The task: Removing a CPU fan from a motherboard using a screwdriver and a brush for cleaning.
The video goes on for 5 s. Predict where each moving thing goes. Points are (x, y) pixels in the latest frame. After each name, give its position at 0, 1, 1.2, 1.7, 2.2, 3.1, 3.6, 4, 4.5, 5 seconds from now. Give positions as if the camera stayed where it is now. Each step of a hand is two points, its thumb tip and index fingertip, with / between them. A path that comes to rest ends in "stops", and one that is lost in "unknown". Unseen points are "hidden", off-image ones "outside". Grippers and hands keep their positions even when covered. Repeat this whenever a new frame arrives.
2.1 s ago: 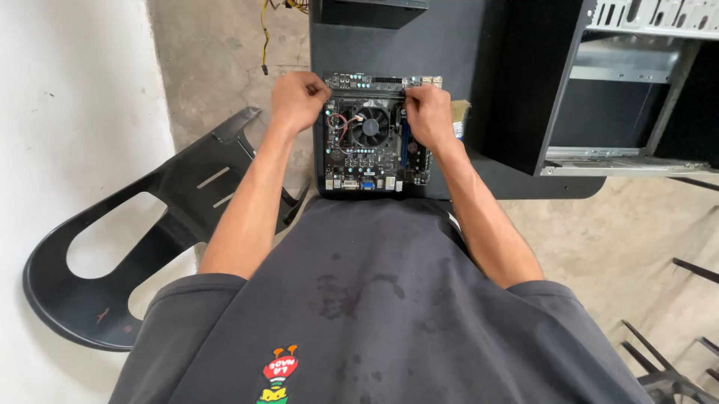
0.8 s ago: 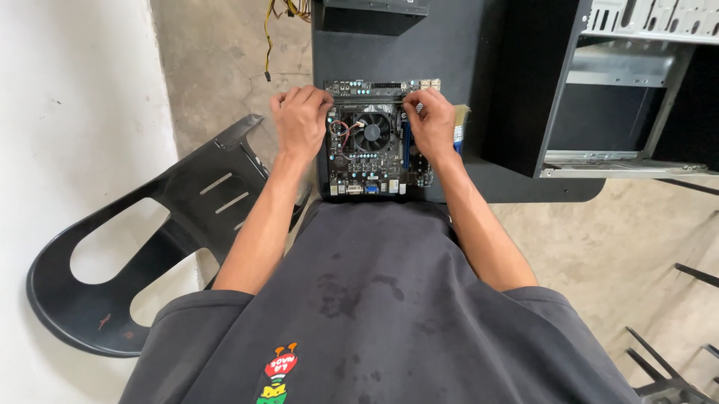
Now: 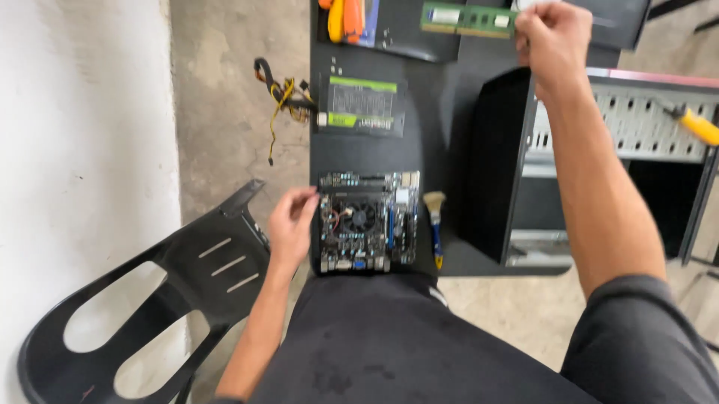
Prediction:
left hand: (313, 198)/(317, 194) (285, 284)/(283, 284) (291, 241)/(290, 238) (322, 227)/(332, 215) (328, 241)/(332, 228) (318, 241)/(310, 231) (315, 248)/(307, 235) stops

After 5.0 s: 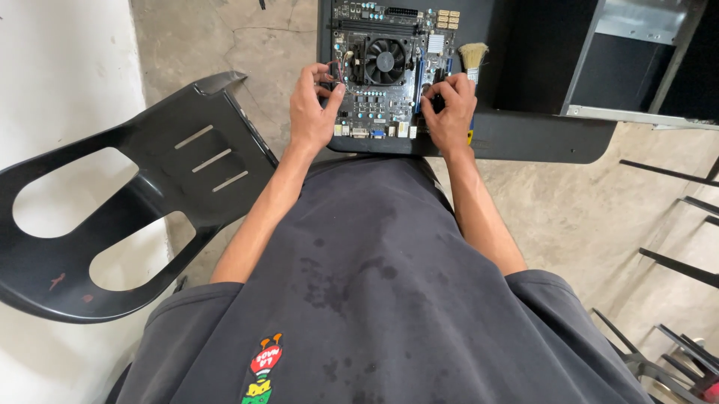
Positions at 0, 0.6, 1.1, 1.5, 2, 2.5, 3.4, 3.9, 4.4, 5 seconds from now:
left hand: (342, 85)/(328, 70) (343, 87)/(330, 72) (342, 86)/(330, 72) (342, 86)/(330, 71) (343, 86)/(330, 72) (341, 83)/(330, 70) (341, 77)/(332, 65) (342, 74)/(324, 50) (342, 70)/(326, 55) (352, 68)/(351, 54)
right hand: (424, 97)/(430, 100) (431, 99)/(431, 100) (432, 94)/(431, 97) (430, 97)/(432, 98) (426, 100)/(435, 95) (427, 94)/(435, 94) (428, 96)/(437, 98) (432, 94)/(438, 91) (426, 97)/(434, 93) (436, 90)/(441, 84)

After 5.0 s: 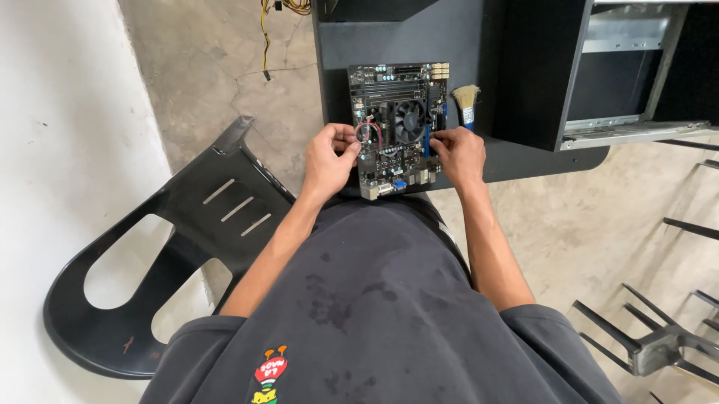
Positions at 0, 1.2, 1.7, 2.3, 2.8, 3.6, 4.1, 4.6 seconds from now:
motherboard with CPU fan: (398, 128) (412, 129) (413, 128) (434, 127) (460, 124) (405, 127) (388, 131) (388, 123)
left hand: (356, 146)/(353, 134) (377, 149)/(375, 137) (382, 149)/(380, 137) (430, 148)/(428, 134) (485, 145)/(484, 128) (382, 145)/(383, 132) (341, 154)/(338, 152) (393, 149)/(404, 131)

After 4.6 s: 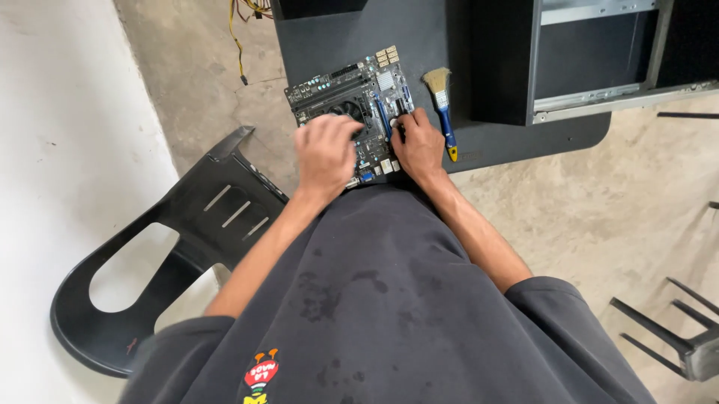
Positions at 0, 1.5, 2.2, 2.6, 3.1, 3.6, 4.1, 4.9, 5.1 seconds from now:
left hand: (350, 140)/(357, 121) (396, 113)/(400, 120) (394, 118)/(400, 119) (392, 121)/(401, 115) (390, 127)/(399, 117) (398, 124)/(405, 109) (405, 150)/(395, 135) (401, 145)/(395, 138) (401, 145)/(396, 136)
right hand: (397, 131)/(401, 125) (405, 125)/(408, 126) (404, 127)/(409, 128) (404, 138)/(411, 131) (403, 134)/(410, 129) (401, 135)/(399, 128) (410, 142)/(403, 132) stops

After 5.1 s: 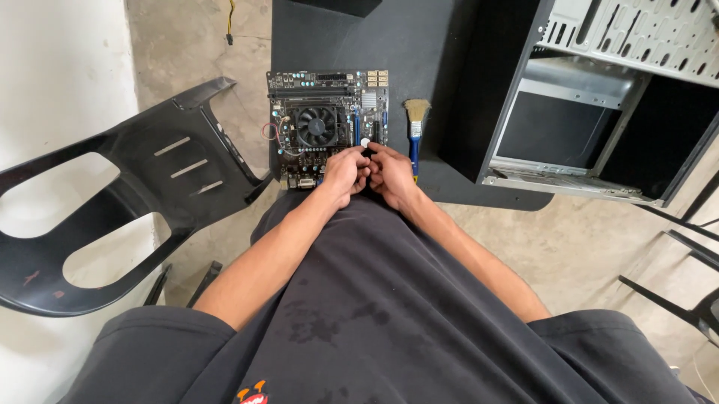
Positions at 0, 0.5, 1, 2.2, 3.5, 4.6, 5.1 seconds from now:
left hand: (363, 160)/(363, 148) (366, 159)/(363, 147) (366, 163)/(362, 148) (360, 158)/(358, 143) (253, 115)/(270, 119) (256, 108)/(269, 118) (256, 112)/(269, 124)

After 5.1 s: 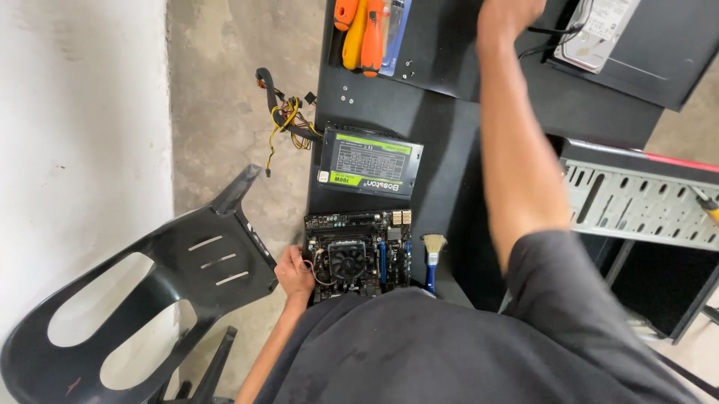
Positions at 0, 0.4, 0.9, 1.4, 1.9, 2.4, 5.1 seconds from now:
yellow-handled screwdriver: (709, 205) hidden hidden hidden hidden hidden (711, 153)
left hand: (293, 247)/(303, 253) (300, 248)/(308, 255) (307, 262)/(303, 249) (325, 270)/(320, 267) (288, 291)/(295, 296) (344, 283)/(327, 249) (306, 309)/(305, 304)
right hand: outside (433, 241)/(432, 239) (409, 286)/(416, 277) (404, 293)/(413, 281) (389, 273)/(386, 259) (379, 260)/(376, 254) outside/(716, 215)

